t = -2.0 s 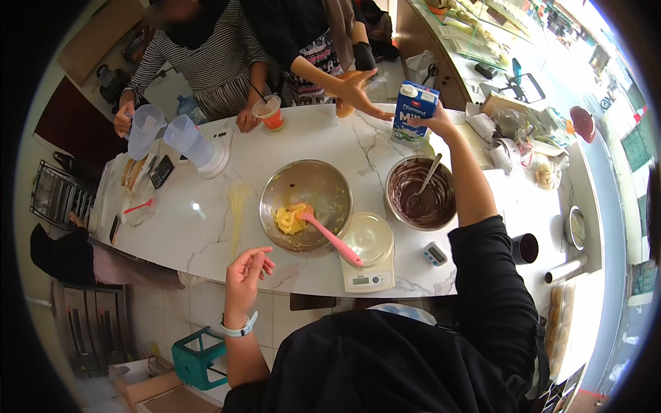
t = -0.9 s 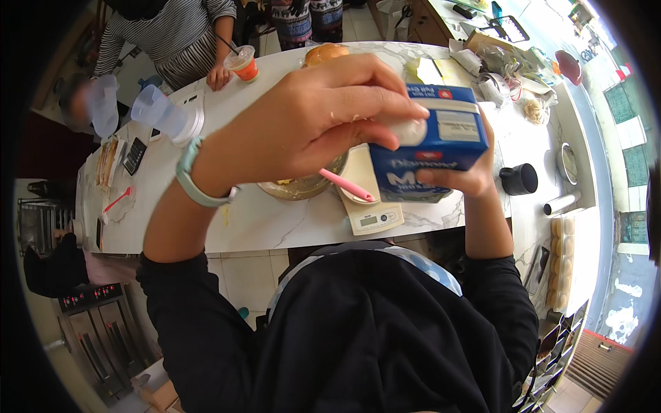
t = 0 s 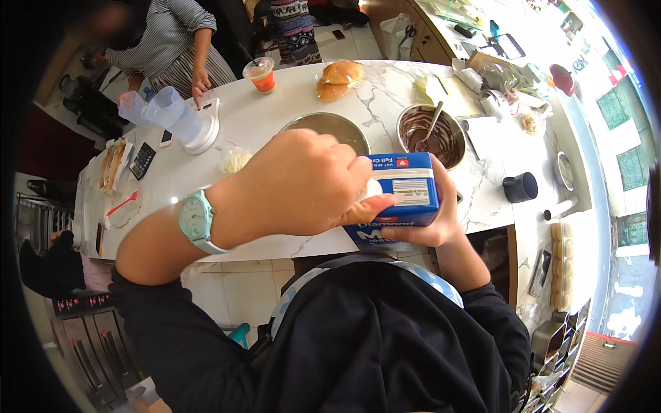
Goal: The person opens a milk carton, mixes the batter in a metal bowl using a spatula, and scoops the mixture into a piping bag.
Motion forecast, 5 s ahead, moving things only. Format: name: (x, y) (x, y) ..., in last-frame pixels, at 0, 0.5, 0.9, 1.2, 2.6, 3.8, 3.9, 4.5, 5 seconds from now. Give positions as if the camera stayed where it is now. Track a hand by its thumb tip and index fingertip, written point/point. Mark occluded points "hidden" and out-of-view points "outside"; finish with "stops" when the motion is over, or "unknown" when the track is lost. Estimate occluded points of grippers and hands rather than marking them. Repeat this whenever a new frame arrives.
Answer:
blue milk carton: (395, 200) (365, 205) (354, 203) (352, 203) (358, 194) (351, 182) (350, 178) (349, 176) (362, 109)
white carton cap: (371, 190) (335, 190) (317, 178) (311, 182) (277, 138) (285, 136) (289, 136) (309, 146) hidden
left hand: (371, 221)/(339, 179) (315, 194)/(343, 182) (333, 180)/(320, 159) (311, 188)/(326, 169) (279, 144)/(284, 133) (283, 145)/(290, 129) (285, 146)/(293, 128) (299, 148)/(320, 136) (311, 81)/(327, 48)
right hand: (387, 239)/(396, 168) (356, 227)/(381, 176) (345, 217)/(372, 175) (341, 214)/(368, 173) (349, 199)/(375, 165) (338, 187)/(368, 151) (337, 185)/(369, 149) (337, 186)/(368, 144) (352, 117)/(383, 72)

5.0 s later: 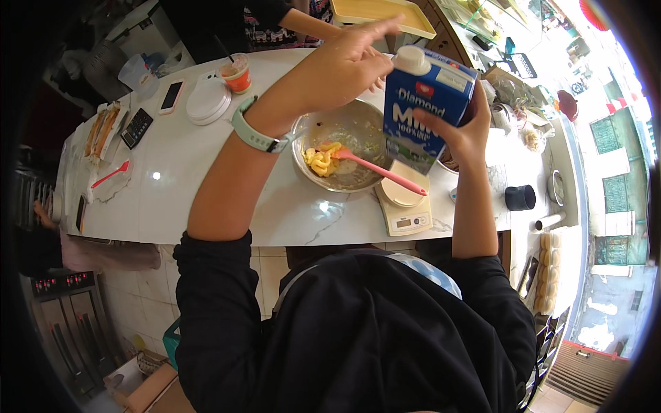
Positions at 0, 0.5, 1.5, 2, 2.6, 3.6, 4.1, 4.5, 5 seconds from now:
blue milk carton: (424, 107) (405, 92) (403, 100) stops
large metal bowl of yellow batter: (342, 145) (342, 145) (343, 149) (337, 177) (342, 194) (330, 193) (330, 191) (330, 195) (340, 194)
pink spatula: (378, 170) (378, 170) (345, 159) (344, 193) (353, 219) (349, 216) (341, 225) (343, 225) (370, 197)
left hand: (394, 68)/(412, 41) (273, 270)/(281, 271) (316, 182)/(302, 155) (309, 206)/(290, 175) (311, 218)/(288, 186) (303, 214)/(286, 180) (305, 208)/(289, 174) (304, 212)/(289, 178) (309, 211)/(293, 174)
right hand: (417, 114)/(446, 77) (396, 89)/(425, 87) (387, 185)/(374, 166) (391, 209)/(369, 191) (390, 247)/(374, 220) (387, 243)/(372, 214) (376, 249)/(364, 230) (381, 256)/(366, 228) (402, 234)/(387, 205)

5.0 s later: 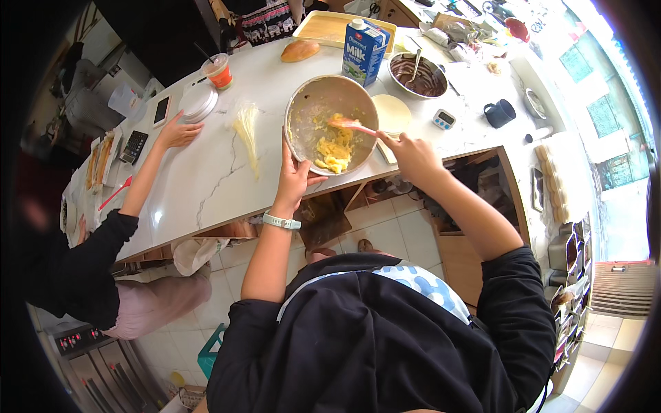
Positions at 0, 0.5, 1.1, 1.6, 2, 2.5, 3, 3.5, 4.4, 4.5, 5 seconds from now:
pink spatula: (359, 127) (351, 152) (349, 165) (347, 172) (348, 156) (356, 139) (374, 133) (355, 155) (367, 132) (369, 141) (360, 140)
right hand: (399, 157)/(377, 134) (387, 178)/(370, 157) (377, 185)/(370, 182) (388, 199)/(366, 175) (388, 178)/(368, 158) (402, 167)/(378, 146) (400, 156)/(387, 139) (374, 175)/(365, 163) (396, 163)/(383, 148) (395, 169)/(384, 153) (378, 170)/(373, 152)

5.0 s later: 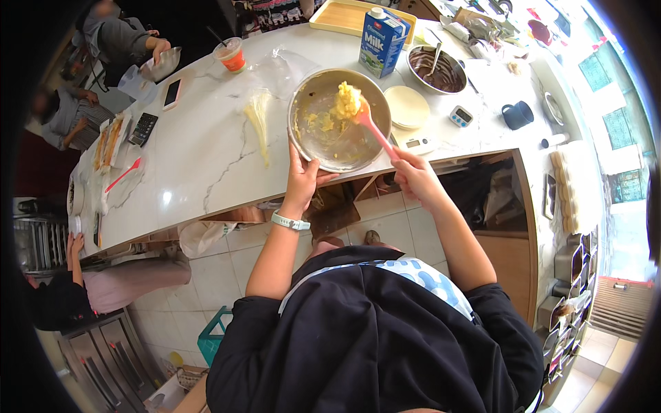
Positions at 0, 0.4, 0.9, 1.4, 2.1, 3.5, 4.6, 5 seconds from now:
blue milk carton: (382, 42) (382, 42) (382, 42) (382, 42) (382, 42) (382, 42) (386, 39) (413, 17)
large metal bowl of yellow batter: (339, 120) (342, 122) (338, 120) (339, 121) (344, 124) (338, 122) (322, 122) (320, 124)
pink spatula: (375, 131) (355, 160) (358, 149) (367, 134) (357, 139) (357, 153) (359, 122) (359, 122)
left hand: (319, 158)/(299, 131) (318, 157)/(296, 129) (314, 156)/(293, 130) (314, 159)/(292, 131) (316, 159)/(297, 127) (314, 161)/(294, 135) (303, 159)/(280, 141) (300, 159)/(278, 147)
right hand: (392, 163)/(388, 144) (405, 185)/(382, 162) (409, 161)/(389, 145) (416, 142)/(400, 133) (392, 128)/(387, 126) (407, 173)/(386, 155) (380, 45)/(401, 35) (412, 32)/(424, 10)

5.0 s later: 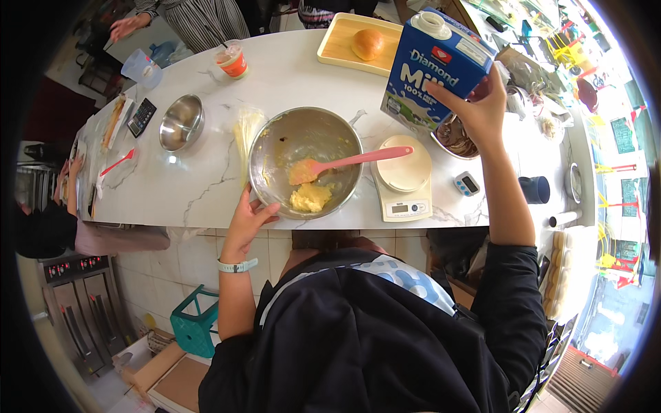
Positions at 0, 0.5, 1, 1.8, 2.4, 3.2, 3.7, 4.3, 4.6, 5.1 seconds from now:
blue milk carton: (434, 72) (395, 204) (368, 234) (357, 224) (352, 221) (383, 85) (377, 88) stops
pink spatula: (349, 161) (349, 161) (349, 161) (349, 161) (349, 161) (349, 161) (349, 161) (333, 141) (351, 189) (330, 165)
left hand: (275, 203)/(259, 179) (274, 199)/(261, 172) (289, 206)/(271, 176) (288, 205)/(269, 175) (288, 204)/(270, 173) (287, 204)/(267, 174) (281, 203)/(261, 174) (279, 196)/(260, 168) stops
right hand: (429, 89)/(457, 56) (411, 228)/(432, 171) (380, 249)/(404, 212) (375, 236)/(398, 195) (374, 232)/(400, 186) (397, 90)/(434, 76) (382, 94)/(418, 82) (371, 160)/(375, 153) (377, 199)/(380, 206) (376, 192)/(361, 177)

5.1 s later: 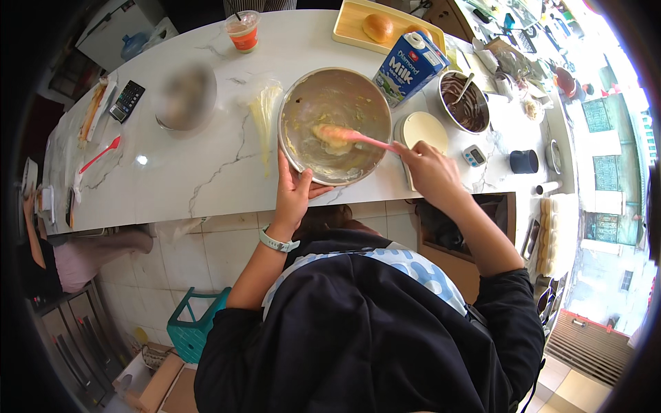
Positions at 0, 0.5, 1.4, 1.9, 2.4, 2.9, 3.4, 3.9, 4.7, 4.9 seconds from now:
large metal bowl of yellow batter: (336, 126) (337, 125) (334, 123) (336, 120) (344, 124) (344, 123) (346, 121) (346, 123) (348, 119) (343, 121)
pink spatula: (359, 137) (346, 169) (351, 158) (351, 154) (374, 174) (343, 155) (355, 159) (359, 178) (361, 135) (370, 157)
left hand: (309, 169)/(285, 141) (314, 168)/(289, 138) (307, 167)/(280, 139) (310, 163)/(285, 131) (320, 168)/(296, 135) (317, 167)/(292, 135) (319, 163)/(294, 130) (319, 166)/(296, 134) (319, 160)/(294, 127) (316, 161)/(292, 127)
right hand: (411, 161)/(395, 148) (391, 191)/(374, 175) (391, 199)/(381, 171) (405, 181)/(384, 159) (403, 191)/(393, 194) (395, 190)/(374, 168) (407, 189)/(387, 165) (390, 191)/(377, 193) (404, 170)/(386, 149) (414, 176)/(392, 155)

